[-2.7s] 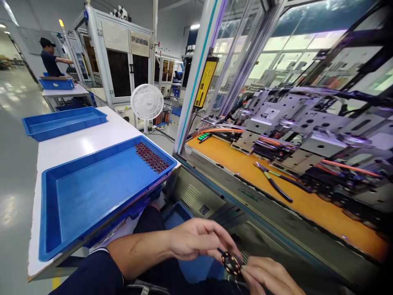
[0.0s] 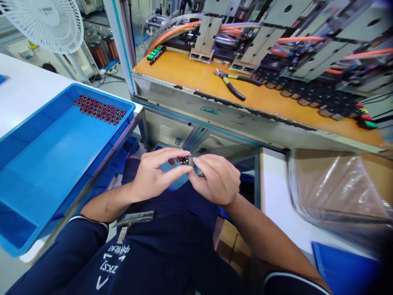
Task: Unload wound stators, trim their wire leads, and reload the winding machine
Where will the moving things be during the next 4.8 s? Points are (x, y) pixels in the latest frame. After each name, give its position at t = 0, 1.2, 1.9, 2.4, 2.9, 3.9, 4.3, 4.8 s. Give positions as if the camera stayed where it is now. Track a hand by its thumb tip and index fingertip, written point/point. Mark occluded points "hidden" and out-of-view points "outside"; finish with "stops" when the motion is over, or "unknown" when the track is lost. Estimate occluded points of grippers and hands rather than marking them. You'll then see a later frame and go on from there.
copper-wound stator: (186, 161) (184, 160) (174, 148) (161, 139) (176, 147) (171, 150) (167, 151) (170, 157)
green and black wire cutters: (231, 81) (231, 81) (230, 75) (235, 110) (192, 178) (190, 177) (198, 175) (200, 187)
left hand: (192, 171)/(193, 155) (185, 169)/(195, 160) (172, 157)/(179, 150) (163, 148)/(164, 139) (175, 153)/(179, 146) (172, 157)/(176, 150) (170, 163)/(161, 146) (169, 164)/(175, 152)
right hand: (189, 166)/(190, 164) (214, 165)/(204, 160) (222, 81)/(231, 72) (230, 123)/(230, 110) (189, 199)/(189, 168) (185, 190)/(179, 167) (195, 193)/(191, 167) (201, 209)/(197, 178)

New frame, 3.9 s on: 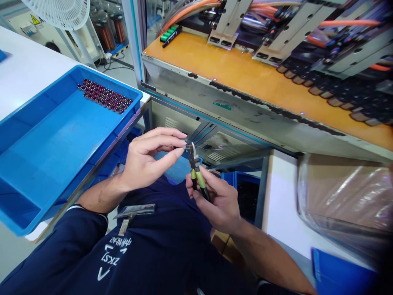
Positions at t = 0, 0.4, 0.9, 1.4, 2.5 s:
copper-wound stator: (183, 146) (179, 147) (181, 153) (180, 153) (176, 155)
green and black wire cutters: (196, 175) (209, 174) (213, 187) (203, 188) (199, 183)
left hand: (183, 153)/(188, 146) (179, 160)/(174, 140) (178, 160)/(188, 148) (173, 164)/(176, 146) (172, 166)/(172, 145)
right hand: (192, 188)/(187, 163) (202, 192)/(201, 165) (208, 210)/(209, 178) (207, 218)/(194, 182) (202, 208)/(195, 174)

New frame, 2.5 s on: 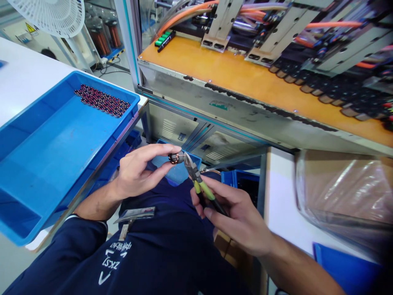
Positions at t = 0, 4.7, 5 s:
green and black wire cutters: (199, 184) hidden (221, 55)
left hand: (172, 168)/(171, 148) outside outside
right hand: (204, 208)/(195, 175) outside outside

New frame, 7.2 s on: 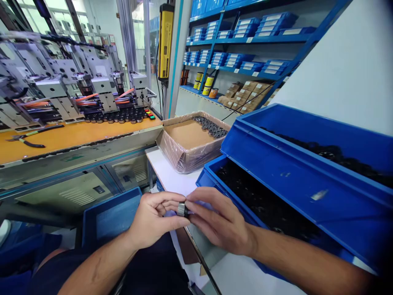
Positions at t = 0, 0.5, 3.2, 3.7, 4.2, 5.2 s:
steel stator core: (181, 209) (180, 208) hidden (154, 199) (151, 195) (173, 205)
black plastic end cap: (187, 210) (186, 211) hidden (151, 200) (150, 199) (170, 205)
black plastic end cap: hidden hidden hidden hidden (230, 149) (179, 206)

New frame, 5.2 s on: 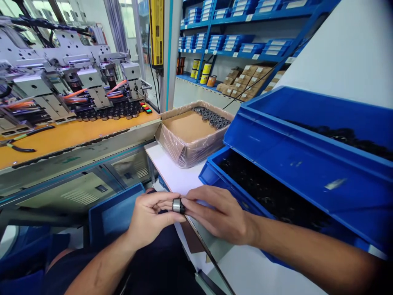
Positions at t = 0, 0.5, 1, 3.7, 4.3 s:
steel stator core: (176, 206) (183, 213) (187, 211) hidden hidden
steel stator core: hidden hidden hidden (201, 130) (164, 203)
left hand: (185, 220)/(180, 196) (189, 224)/(186, 202) (181, 211)/(185, 192) (200, 135)/(203, 128) (170, 214)/(170, 192)
right hand: (191, 209)/(183, 204) (194, 213)/(184, 206) (192, 211)/(185, 206) (233, 174)/(222, 179) (179, 218)/(177, 217)

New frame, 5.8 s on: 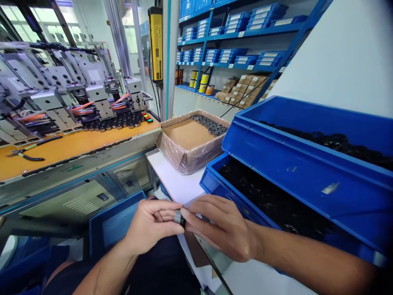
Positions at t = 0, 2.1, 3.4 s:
steel stator core: (177, 217) (162, 207) (184, 223)
black plastic end cap: (183, 220) (158, 207) hidden
black plastic end cap: hidden (181, 204) (184, 216)
left hand: (186, 234)/(183, 206) (172, 221)/(173, 200) (193, 235)/(189, 212)
right hand: (194, 227)/(184, 218) (185, 203)/(179, 197) (196, 222)/(187, 216)

